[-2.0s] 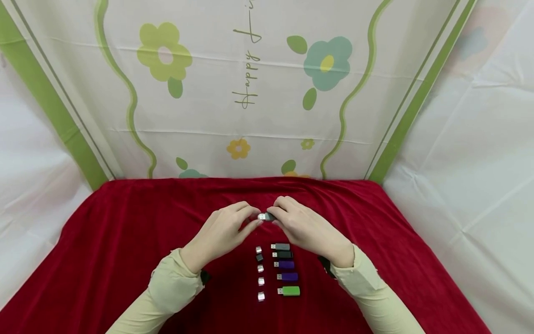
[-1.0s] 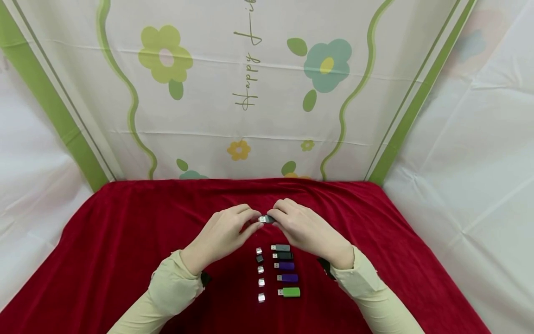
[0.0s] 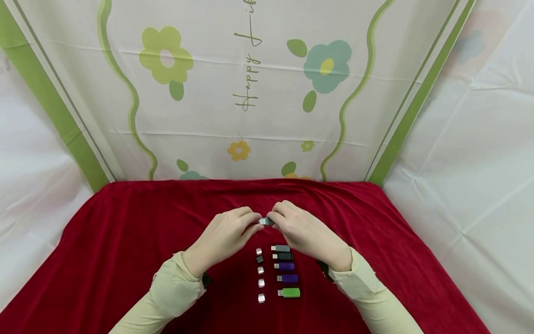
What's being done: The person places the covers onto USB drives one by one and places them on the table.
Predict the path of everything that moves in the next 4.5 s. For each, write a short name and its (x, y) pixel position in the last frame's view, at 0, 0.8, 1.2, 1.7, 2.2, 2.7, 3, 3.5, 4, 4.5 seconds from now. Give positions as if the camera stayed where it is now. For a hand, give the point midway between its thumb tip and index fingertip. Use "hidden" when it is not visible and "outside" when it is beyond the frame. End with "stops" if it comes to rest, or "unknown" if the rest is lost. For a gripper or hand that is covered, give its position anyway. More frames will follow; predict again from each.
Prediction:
gray USB drive: (270, 222) (269, 221) (268, 222) (268, 226) (268, 226) (269, 226) (277, 224) (278, 227) stops
clear USB cap: (263, 221) (263, 221) (262, 222) (261, 226) (261, 227) (263, 227) (271, 224) (271, 227) stops
left hand: (260, 228) (262, 228) (261, 229) (259, 235) (259, 237) (257, 235) (256, 236) stops
right hand: (275, 225) (279, 221) (278, 225) (270, 231) (273, 231) (275, 230) (281, 229) (282, 233) stops

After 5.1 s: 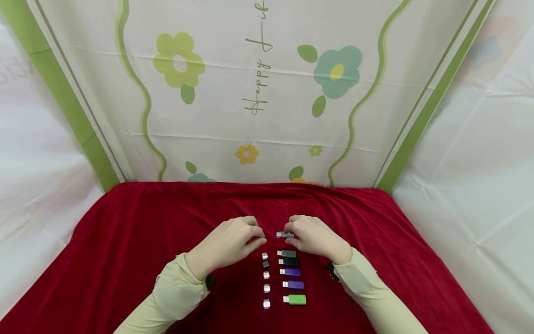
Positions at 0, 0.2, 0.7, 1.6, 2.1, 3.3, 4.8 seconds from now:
gray USB drive: (287, 253) (287, 253) (287, 253) (285, 252) (285, 249) (290, 238) (290, 239)
left hand: (263, 245) (263, 244) (263, 245) (262, 248) (261, 249) (264, 257) (263, 257)
right hand: (288, 242) (288, 248) (289, 255) (291, 255) (292, 252) (299, 244) (299, 245)

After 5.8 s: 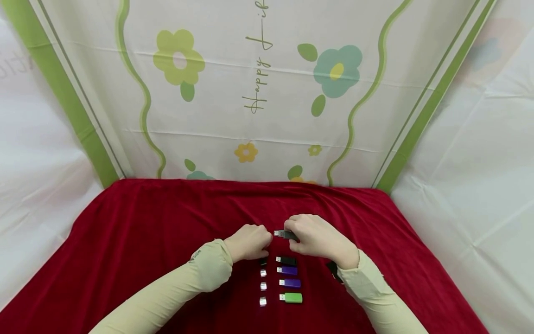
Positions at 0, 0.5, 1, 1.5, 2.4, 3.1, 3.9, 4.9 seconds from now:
gray USB drive: (287, 235) (288, 234) (287, 233) (288, 232) (284, 235) (279, 237) (274, 239) (273, 240)
clear USB cap: hidden hidden (251, 237) (254, 229) (255, 232) (257, 234) (261, 239) (261, 240)
left hand: (263, 253) (260, 251) (256, 243) (255, 236) (257, 239) (259, 241) (262, 245) (263, 245)
right hand: (294, 242) (295, 242) (294, 239) (293, 238) (289, 242) (286, 243) (280, 244) (278, 244)

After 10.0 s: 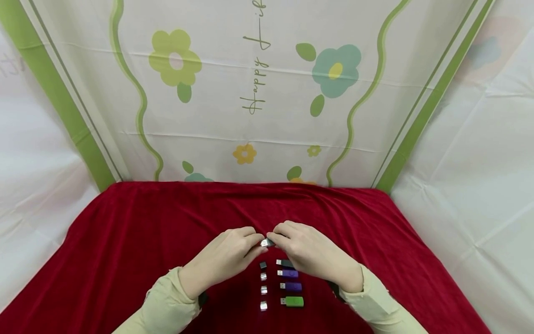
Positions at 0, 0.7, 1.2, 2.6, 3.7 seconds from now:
gray USB drive: (270, 242) (272, 241) (273, 240) (282, 241) (283, 242)
clear USB cap: (264, 243) (265, 242) (265, 240) (276, 242) (277, 242)
left hand: (264, 250) (265, 249) (263, 246) (254, 254) (254, 260)
right hand: (276, 243) (276, 245) (278, 244) (287, 245) (291, 248)

